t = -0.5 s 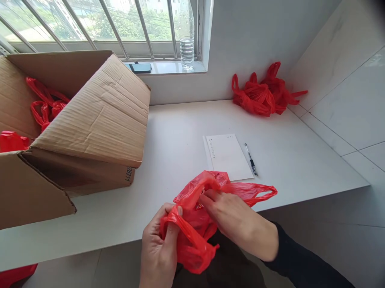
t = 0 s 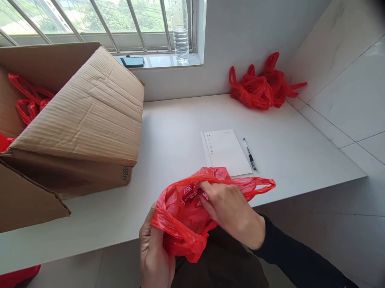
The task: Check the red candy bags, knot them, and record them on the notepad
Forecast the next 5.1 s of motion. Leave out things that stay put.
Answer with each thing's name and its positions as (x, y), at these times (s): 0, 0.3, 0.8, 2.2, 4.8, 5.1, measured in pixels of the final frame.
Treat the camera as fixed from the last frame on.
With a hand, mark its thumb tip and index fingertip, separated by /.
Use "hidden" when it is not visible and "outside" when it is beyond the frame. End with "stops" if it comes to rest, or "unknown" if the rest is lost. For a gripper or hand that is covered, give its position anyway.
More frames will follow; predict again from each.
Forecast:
red plastic candy bag: (191, 208) (193, 213) (193, 212) (195, 213) (205, 200) (206, 201)
left hand: (164, 210)/(170, 202) (160, 217)/(165, 204) (163, 216)/(170, 202) (166, 215)/(170, 203) (195, 190)/(196, 188) (203, 189)/(202, 190)
right hand: (204, 194)/(202, 195) (209, 202)/(208, 209) (211, 184)/(214, 193) (234, 216)/(221, 192) unknown

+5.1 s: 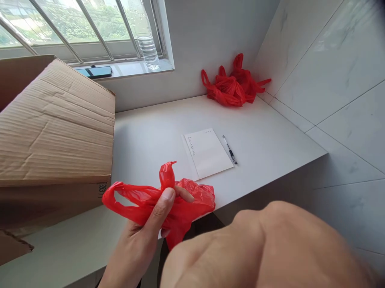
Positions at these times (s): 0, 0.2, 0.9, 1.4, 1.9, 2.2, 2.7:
red plastic candy bag: (182, 206) (183, 205) (176, 212) (170, 206) (181, 204) (178, 201) (178, 205)
left hand: (175, 195)/(180, 196) (169, 196)/(179, 194) (170, 196)/(182, 217) (170, 207)/(170, 201) (162, 199)/(167, 177) (139, 222)/(143, 200) (173, 202)/(178, 181)

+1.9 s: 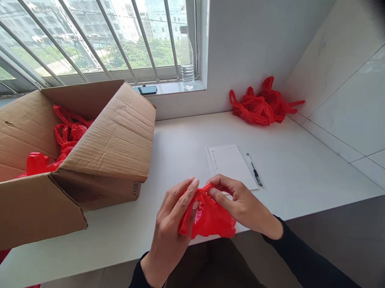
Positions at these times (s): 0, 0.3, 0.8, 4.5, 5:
red plastic candy bag: (212, 214) (203, 211) (201, 219) hidden (69, 132)
red plastic candy bag: (250, 114) (250, 114) (250, 114) (250, 114) (243, 108)
left hand: (193, 205)/(203, 185) (166, 222)/(173, 203) (195, 210)/(203, 190) unknown
right hand: (207, 191)/(201, 197) (234, 186)/(233, 194) (208, 207)/(200, 189) (242, 162)/(239, 154) (235, 112)/(238, 108)

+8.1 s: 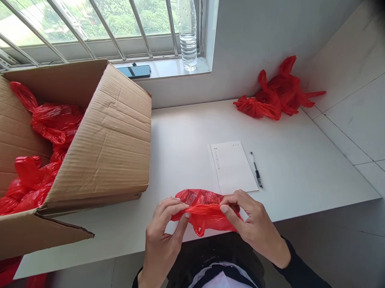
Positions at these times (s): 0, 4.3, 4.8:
red plastic candy bag: (203, 210) (196, 233) (183, 251)
left hand: (187, 214)/(189, 208) (183, 229)/(183, 205) (180, 231)/(181, 209)
right hand: (225, 206)/(223, 207) (213, 209)/(201, 200) unknown

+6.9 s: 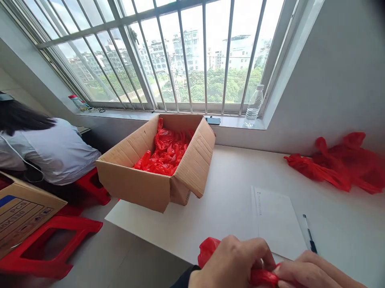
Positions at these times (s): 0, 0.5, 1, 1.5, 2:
red plastic candy bag: (241, 268) (238, 246) (236, 224) (242, 232) (238, 229)

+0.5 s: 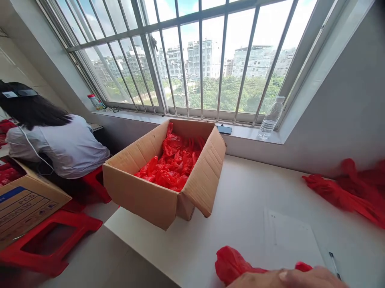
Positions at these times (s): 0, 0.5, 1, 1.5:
red plastic candy bag: outside (258, 266) (264, 275) (254, 263)

